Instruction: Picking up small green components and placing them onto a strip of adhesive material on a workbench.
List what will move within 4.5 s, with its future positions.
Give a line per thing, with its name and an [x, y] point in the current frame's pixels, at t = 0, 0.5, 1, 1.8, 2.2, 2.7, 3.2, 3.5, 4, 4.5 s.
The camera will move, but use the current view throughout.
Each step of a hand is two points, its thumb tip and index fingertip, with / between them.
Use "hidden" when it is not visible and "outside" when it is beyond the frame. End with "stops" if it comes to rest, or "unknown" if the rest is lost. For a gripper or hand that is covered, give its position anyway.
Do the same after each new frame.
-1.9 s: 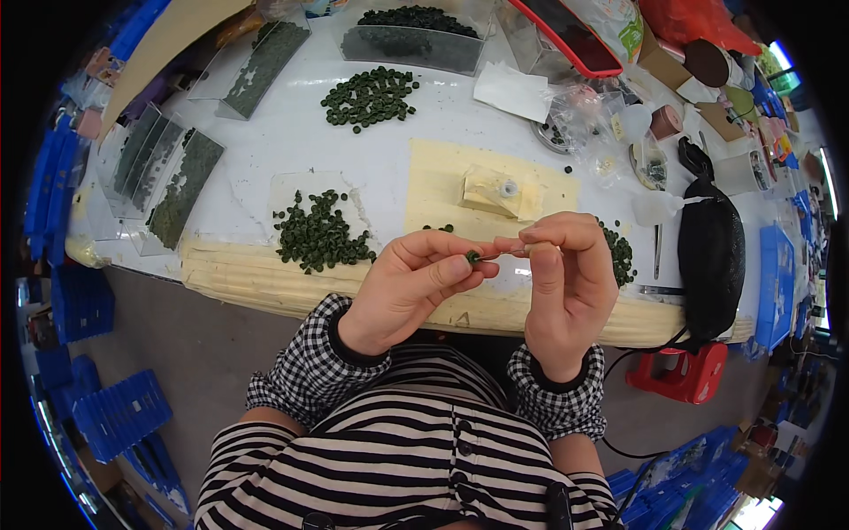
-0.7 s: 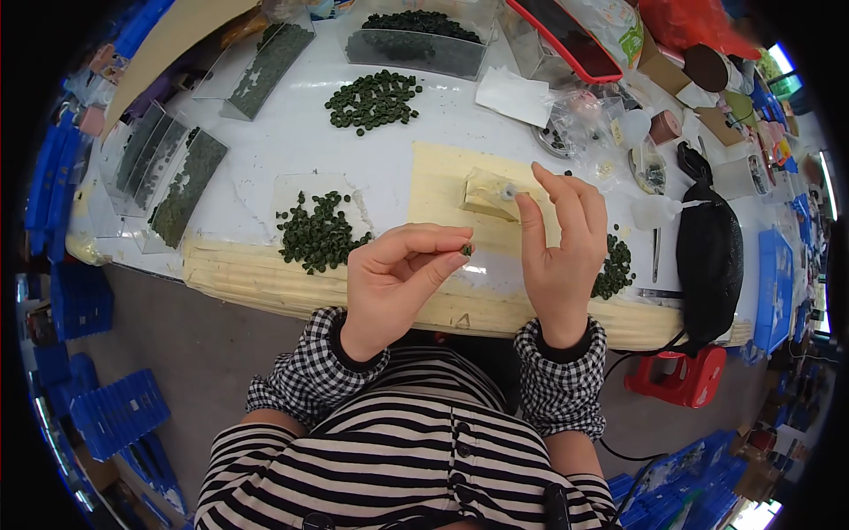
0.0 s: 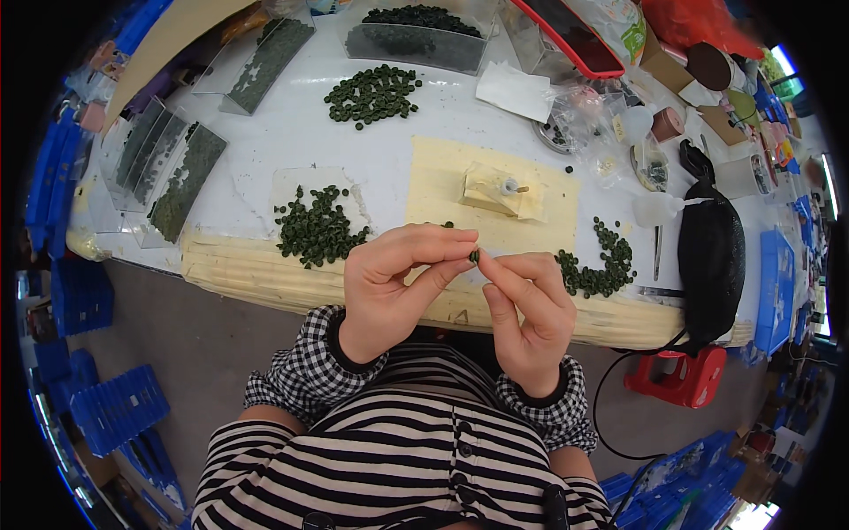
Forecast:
small green component: [474, 256] [474, 261] [474, 262] [484, 271] [479, 278] [476, 277] [435, 238] stops
left hand: [460, 266]/[470, 247] [458, 269]/[473, 251] [460, 268]/[470, 251] [474, 276]/[485, 254] [473, 281]/[479, 262] [466, 282]/[475, 265] [423, 252]/[432, 230] [361, 216]/[362, 205] [370, 260]/[366, 248] [434, 252]/[439, 234]
right hand: [481, 288]/[481, 254] [482, 291]/[480, 258] [483, 292]/[479, 262] [495, 292]/[497, 262] [506, 289]/[512, 257] [534, 276]/[541, 248] [545, 273]/[550, 265] [543, 274]/[546, 266] [531, 274]/[541, 273] [527, 268]/[535, 271]

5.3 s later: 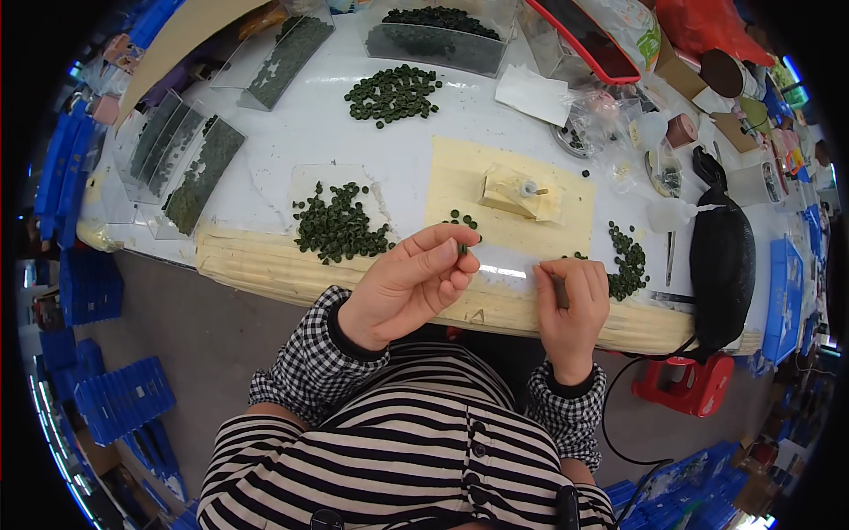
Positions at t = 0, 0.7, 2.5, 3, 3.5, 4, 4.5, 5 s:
small green component: [463, 249] [466, 240] [448, 245] [454, 247] [457, 253] [453, 257] [467, 277] [467, 277]
left hand: [438, 240]/[468, 235] [441, 231]/[471, 226] [428, 239]/[462, 207] [429, 241]/[460, 229] [441, 247]/[467, 246] [440, 250]/[465, 261] [452, 269]/[480, 282] [454, 270]/[482, 280]

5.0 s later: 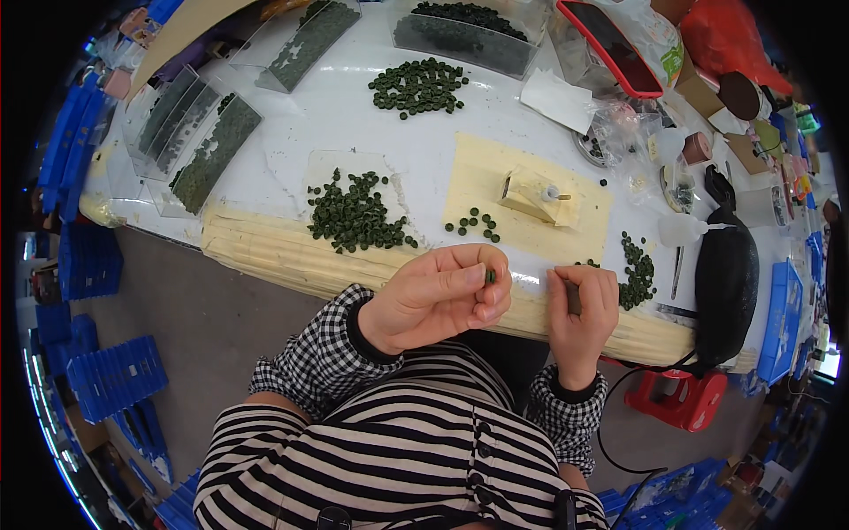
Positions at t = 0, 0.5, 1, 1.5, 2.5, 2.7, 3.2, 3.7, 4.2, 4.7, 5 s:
small green component: [490, 276] [485, 256] [481, 242] stops
small green component: [414, 244] [414, 245] [415, 245] [445, 255] [517, 282] [518, 283] [519, 279] [519, 277] [522, 282] stops
left hand: [476, 267]/[503, 280] [471, 252]/[482, 240] [404, 250]/[407, 237] [411, 245]/[409, 238] [503, 285]/[516, 268] [503, 292]/[515, 272] [497, 287]/[513, 274] [503, 283]/[514, 269] [503, 291]/[517, 273] stops
right hand: [556, 274]/[565, 275] [555, 274]/[564, 275] [559, 277]/[569, 279] [558, 281]/[563, 273] [526, 292]/[536, 281] [527, 291]/[536, 283] [520, 300]/[527, 281] [522, 301]/[529, 279] [520, 307]/[529, 283] stops

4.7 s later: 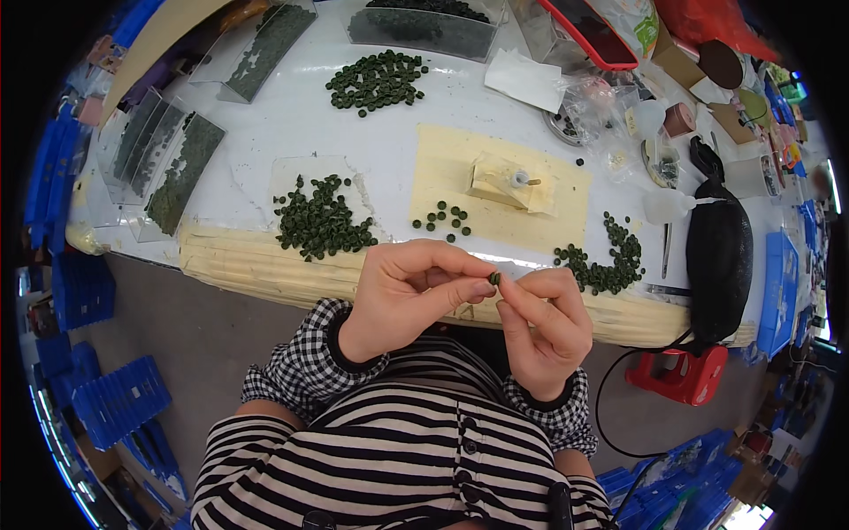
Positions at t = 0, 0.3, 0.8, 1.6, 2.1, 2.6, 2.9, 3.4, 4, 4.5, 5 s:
thin glue applicator pin: [533, 182] [533, 182] [533, 182] [533, 182] [533, 182] [533, 182] [535, 180] [525, 244] [528, 245] [531, 176] [530, 184]
small green component: [494, 278] [493, 281] [492, 284] [493, 289] [489, 289] [473, 229] [466, 230] [476, 246] [478, 246] [470, 235] [470, 241]
small green disc cap: [496, 278] [496, 281] [495, 284] [495, 289] [492, 289] [474, 229] [468, 230] [478, 246] [479, 246] [472, 235] [473, 241]
left hand: [476, 290]/[489, 269] [473, 288]/[487, 272] [474, 292]/[487, 277] [472, 299]/[486, 283] [468, 295]/[481, 283] [455, 234]/[471, 221] [445, 235]/[466, 219] [455, 247]/[477, 234] [456, 246]/[478, 234] [457, 248]/[464, 222] [457, 255]/[465, 228]
right hand: [495, 301]/[501, 277] [491, 305]/[496, 281] [492, 305]/[496, 283] [493, 310]/[493, 292] [487, 310]/[490, 288] [553, 221]/[562, 200] [551, 193]/[564, 178] [542, 241]/[543, 229] [552, 240]/[551, 230] [539, 176]/[549, 175] [496, 259]/[499, 232]

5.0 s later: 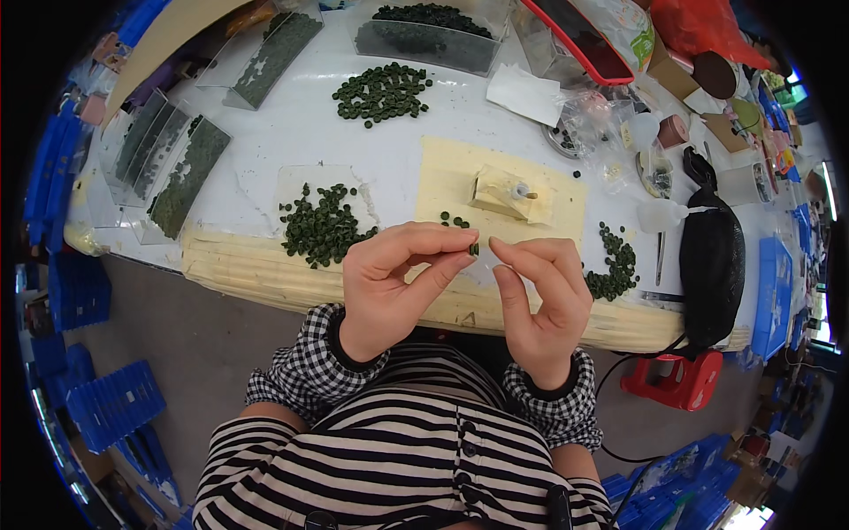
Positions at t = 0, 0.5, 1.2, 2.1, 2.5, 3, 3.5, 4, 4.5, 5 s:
small green component: [474, 249] [482, 262] [479, 262] [482, 265] [476, 262] [449, 247] [446, 245] stops
small green disc cap: [476, 249] [484, 262] [482, 262] [485, 265] [479, 262] [449, 247] [446, 245] stops
left hand: [460, 263]/[469, 237] [464, 271]/[480, 250] [464, 269]/[477, 252] [465, 275]/[477, 258] [460, 271]/[470, 254] [435, 254]/[441, 243] [434, 251]/[438, 240] [405, 227]/[418, 190] [409, 229]/[417, 192] [395, 228]/[397, 193]
right hand: [498, 267]/[502, 241] [486, 286]/[489, 255] [485, 286]/[487, 257] unknown

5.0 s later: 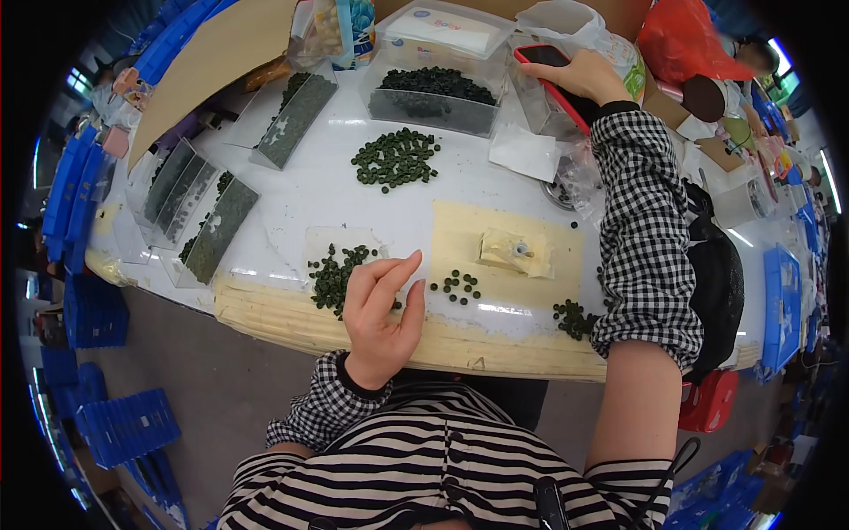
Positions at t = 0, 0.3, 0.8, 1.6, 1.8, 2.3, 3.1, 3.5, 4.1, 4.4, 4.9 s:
small green component: hidden hidden hidden hidden hidden [458, 299] [504, 317] stops
small green disc cap: hidden hidden hidden hidden hidden [556, 316] [521, 320] [510, 318] stops
left hand: [412, 285]/[413, 256] [335, 253]/[334, 245] [369, 260]/[368, 248] [365, 240]/[362, 237] [369, 259]/[370, 249] [439, 293]/[457, 286] [488, 324]/[504, 304] [493, 328]/[505, 308] stops
right hand: [524, 73]/[570, 76] [524, 73]/[574, 78] [524, 71]/[571, 74] [619, 162]/[640, 151] [593, 297]/[602, 293] [567, 307]/[570, 304] [520, 329]/[525, 316] [507, 328]/[516, 317] [503, 330]/[517, 324] [499, 334]/[511, 326] [502, 337]/[511, 321]

